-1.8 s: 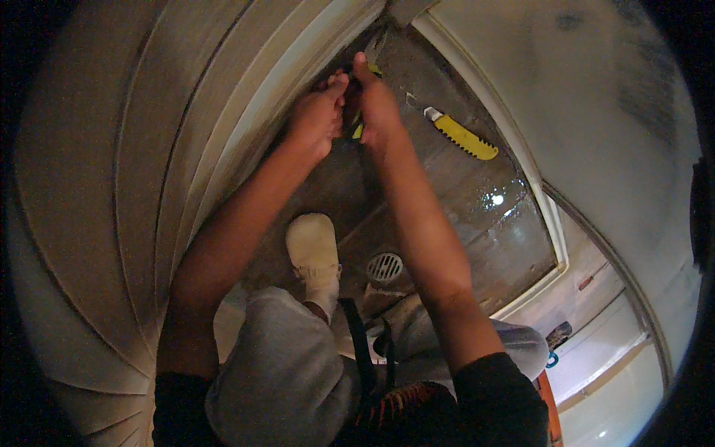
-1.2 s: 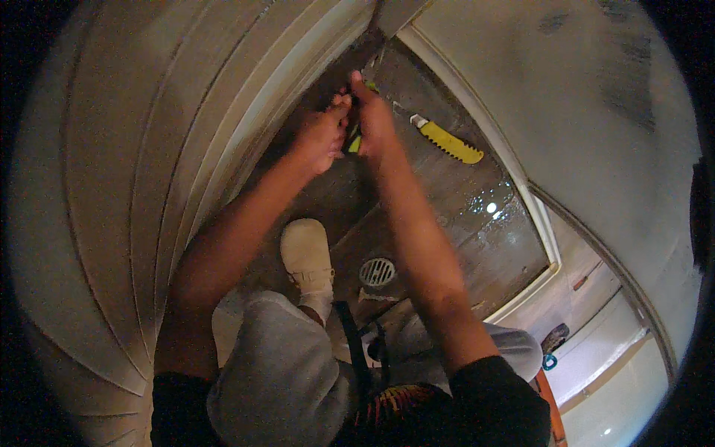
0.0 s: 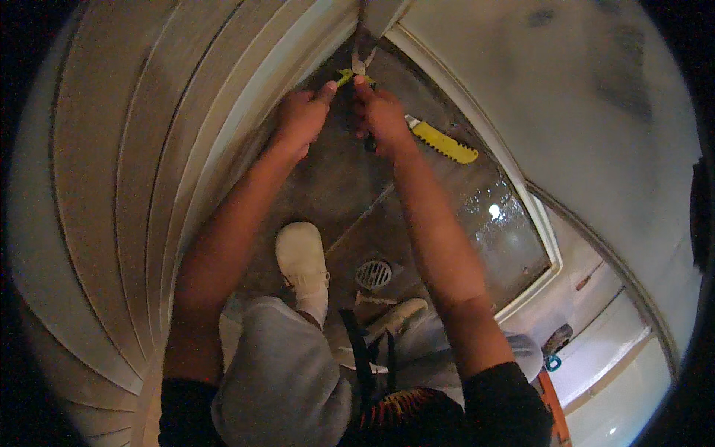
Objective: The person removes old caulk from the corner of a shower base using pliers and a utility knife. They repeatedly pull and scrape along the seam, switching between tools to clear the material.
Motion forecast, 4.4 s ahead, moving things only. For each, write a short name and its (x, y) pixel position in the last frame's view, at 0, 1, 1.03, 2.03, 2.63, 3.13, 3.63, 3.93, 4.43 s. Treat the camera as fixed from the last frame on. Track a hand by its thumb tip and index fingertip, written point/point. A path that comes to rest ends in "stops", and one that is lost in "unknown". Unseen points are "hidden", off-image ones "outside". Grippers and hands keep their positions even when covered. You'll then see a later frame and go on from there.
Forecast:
green and black needle-nose pliers: (355, 83) (327, 93) (329, 95) (366, 96) (359, 95) (355, 98) (377, 102) (373, 99) (370, 105)
left hand: (336, 83)/(324, 109) (294, 97)/(302, 93) (298, 98)/(306, 95) (329, 94)/(327, 118) (331, 96)/(323, 117) (334, 96)/(324, 118) (344, 90)/(323, 111) (342, 85)/(322, 106) (352, 102)/(340, 120)
right hand: (357, 80)/(354, 101) (333, 72)/(312, 83) (334, 72)/(312, 84) (362, 104)/(350, 84) (376, 80)/(341, 84) (353, 90)/(340, 85) (372, 105)/(360, 95) (385, 83)/(354, 82) (390, 84)/(355, 91)

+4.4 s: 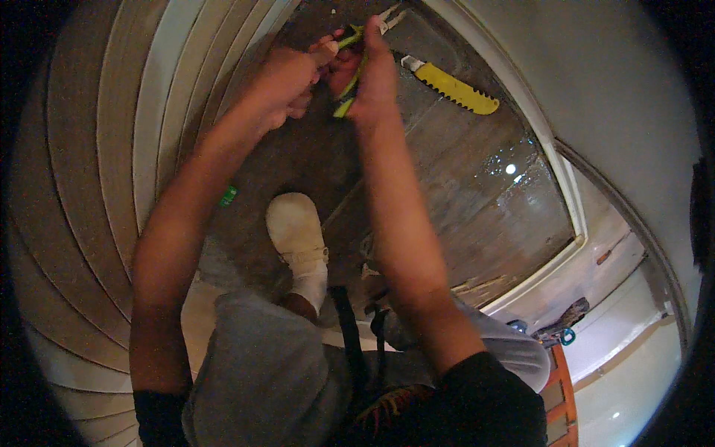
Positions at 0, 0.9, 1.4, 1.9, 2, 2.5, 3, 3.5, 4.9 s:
green and black needle-nose pliers: (357, 47) (371, 57) (403, 83) (411, 72) (411, 73) (408, 79) (451, 104) (449, 102) (453, 150)
left hand: (334, 44)/(323, 69) (357, 62)/(349, 90) (363, 71)/(343, 100) (382, 63)/(380, 89) (383, 65)/(381, 91) (392, 90)/(386, 108) (419, 90)/(396, 119) (422, 92)/(410, 118) (449, 194)/(439, 160)
right hand: (381, 21)/(337, 33) (384, 30)/(355, 43) (396, 99)/(369, 79) (433, 54)/(385, 51) (430, 53)/(384, 53) (407, 69)/(383, 62) (463, 105)/(433, 90) (467, 89)/(421, 79) (442, 122)/(433, 131)

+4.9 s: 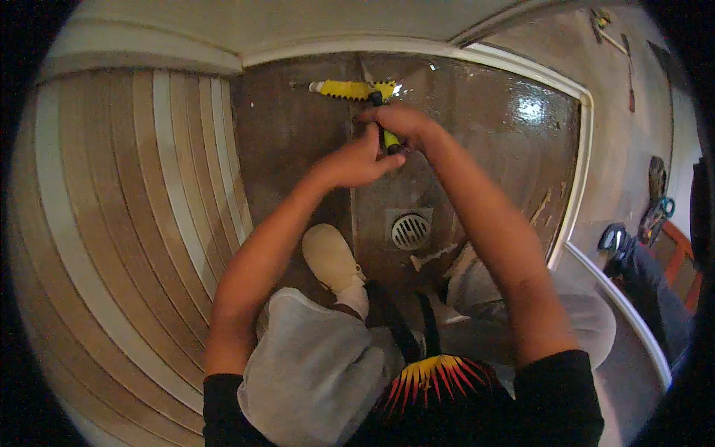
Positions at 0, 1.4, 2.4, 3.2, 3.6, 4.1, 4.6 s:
green and black needle-nose pliers: (384, 125) (437, 61) hidden (548, 137) (609, 103) (616, 68) (598, 6)
left hand: (398, 156)/(384, 140) (296, 331)/(276, 292) (274, 318)/(261, 278) (472, 155)/(451, 113) (220, 57)/(214, 60) (212, 199)/(209, 191) (327, 202)/(304, 204)
right hand: (359, 115)/(367, 125) (408, 76)/(409, 55) (422, 78)/(428, 62) (572, 149)/(569, 135) (613, 108)/(616, 105) (613, 72)/(614, 70) (611, 31)/(613, 24)

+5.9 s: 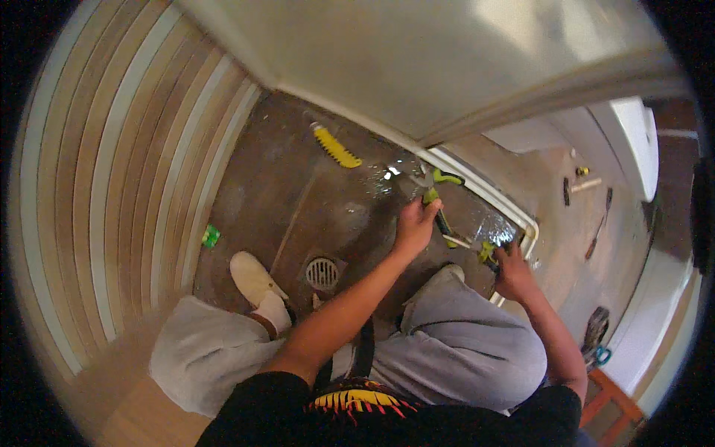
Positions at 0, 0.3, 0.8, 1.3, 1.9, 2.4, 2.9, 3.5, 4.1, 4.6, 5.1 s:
green and black needle-nose pliers: (484, 253) (465, 246) (449, 240) stops
green and black diagonal cutting pliers: (435, 192) (405, 181) (417, 188) (422, 215) (380, 201) (309, 141) (329, 130) (342, 134) (331, 136) (328, 135) (326, 142)
yellow utility knife: (334, 145) (334, 145) (334, 145) (335, 140) (308, 203) (298, 203) stops
left hand: (437, 202)/(436, 201) (394, 187)/(388, 193) (374, 170)/(382, 186) (353, 165)/(351, 157) (321, 201)/(319, 197) (276, 143)/(271, 141) (280, 128)/(280, 126) (284, 128)/(286, 126) (277, 130)/(281, 125) (277, 126)/(283, 124) (281, 132)/(285, 135)
right hand: (501, 279)/(496, 256) (477, 269)/(479, 247) (376, 207)/(404, 177) (384, 214)/(393, 200) (356, 201)/(357, 189) (287, 150)/(281, 135) (303, 141)/(299, 132) (315, 121)/(299, 119) (302, 120)/(290, 117) (294, 116)/(282, 116) (290, 121)/(283, 125)

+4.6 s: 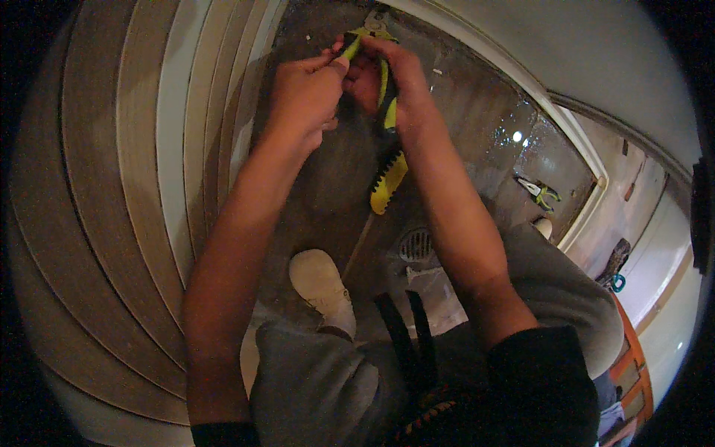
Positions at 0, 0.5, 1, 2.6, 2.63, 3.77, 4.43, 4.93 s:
green and black diagonal cutting pliers: (370, 50) (367, 62) (350, 50) (367, 39) (366, 41) (391, 36) (376, 34) (397, 17)
left hand: (348, 57)/(351, 50) (351, 66)/(356, 70) (315, 63)/(313, 66) (350, 55)/(343, 49) (352, 55)/(344, 49) (379, 57)/(384, 58) (366, 48)/(368, 54) (393, 20)/(399, 14)
right hand: (369, 37)/(342, 37) (360, 44)/(344, 52) (364, 72)/(341, 61) (381, 32)/(332, 38) (384, 33)/(334, 38) (382, 30)/(383, 53) (384, 18)/(374, 45) outside/(391, 9)

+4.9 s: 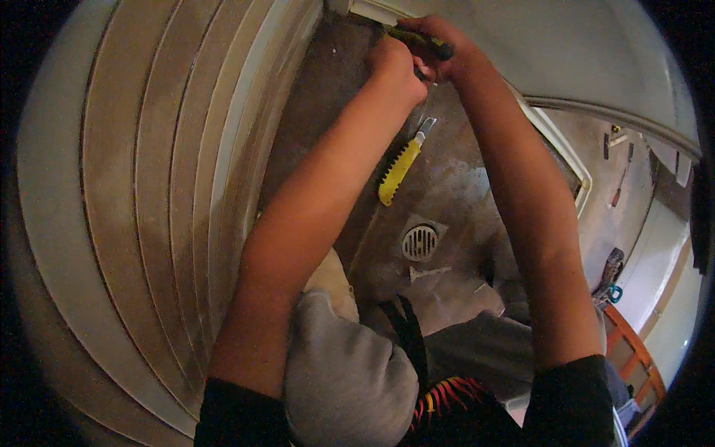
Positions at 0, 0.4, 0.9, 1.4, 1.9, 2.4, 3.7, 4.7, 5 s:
green and black diagonal cutting pliers: (404, 39) (391, 62) (378, 68) (404, 115) (454, 102) (489, 161) (550, 157) (560, 152) (555, 146)
left hand: (401, 42)/(406, 37) (385, 59)/(392, 72) (406, 110)/(390, 82) (424, 175)/(394, 129) (424, 131)/(402, 122) (416, 219)/(408, 199) (300, 383)/(289, 336) (311, 388)/(319, 347) (342, 399)/(337, 357)
right hand: (410, 16)/(400, 33) (384, 40)/(378, 57) (376, 48)/(362, 58) (395, 113)/(388, 121) (446, 95)/(457, 112) (498, 189)/(489, 176) (527, 159)/(539, 147) (542, 163)/(548, 146) (524, 172)/(540, 137)

